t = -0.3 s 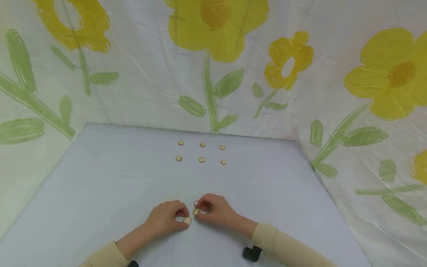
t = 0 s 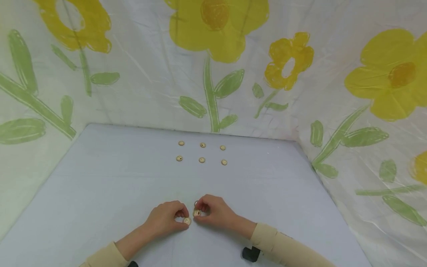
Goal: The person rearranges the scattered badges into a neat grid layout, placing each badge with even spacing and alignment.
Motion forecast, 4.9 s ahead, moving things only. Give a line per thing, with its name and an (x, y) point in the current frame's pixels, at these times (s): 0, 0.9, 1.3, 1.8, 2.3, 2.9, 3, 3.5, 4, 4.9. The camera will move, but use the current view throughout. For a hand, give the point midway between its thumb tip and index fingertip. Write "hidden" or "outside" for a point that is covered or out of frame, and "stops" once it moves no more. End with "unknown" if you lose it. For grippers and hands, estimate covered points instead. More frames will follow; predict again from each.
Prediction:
round yellow badge with dark dot: (197, 213) (197, 214) (197, 211) (197, 204) (196, 199) (192, 193) (191, 192) (185, 186) (180, 179) (178, 176)
right hand: (193, 214) (192, 215) (194, 211) (193, 205) (192, 200) (190, 194) (189, 193) (182, 187) (177, 180) (174, 177)

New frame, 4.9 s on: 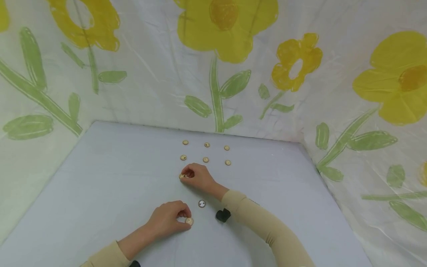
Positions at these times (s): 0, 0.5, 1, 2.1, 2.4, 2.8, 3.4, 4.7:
right hand: (179, 176) (187, 180) (196, 191) (198, 202) (198, 203) (200, 197) stops

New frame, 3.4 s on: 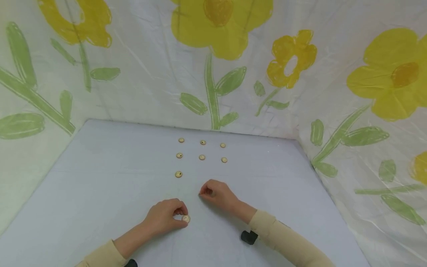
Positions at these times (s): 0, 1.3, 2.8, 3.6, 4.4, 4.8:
round yellow badge with silver pin back: (201, 194) (202, 195) (203, 196) (204, 189) (204, 178) (203, 175)
right hand: (198, 195) (199, 195) (197, 197) (198, 190) (199, 179) (199, 175)

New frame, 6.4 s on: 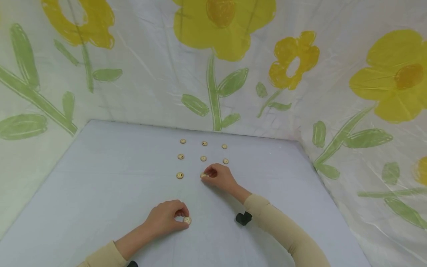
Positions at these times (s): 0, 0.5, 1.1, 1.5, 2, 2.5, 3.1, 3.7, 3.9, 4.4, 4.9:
round pale yellow badge: (187, 220) (187, 220) (188, 219) (188, 220) (188, 219) (188, 219) (193, 216) (207, 200) (211, 198) (218, 189) (227, 181)
left hand: (185, 222) (186, 221) (186, 221) (186, 221) (186, 221) (185, 221) (190, 216) (205, 202) (208, 199) (216, 190) (223, 182)
right hand: (201, 176) (206, 180) (209, 192) (211, 202) (214, 219) (215, 225) stops

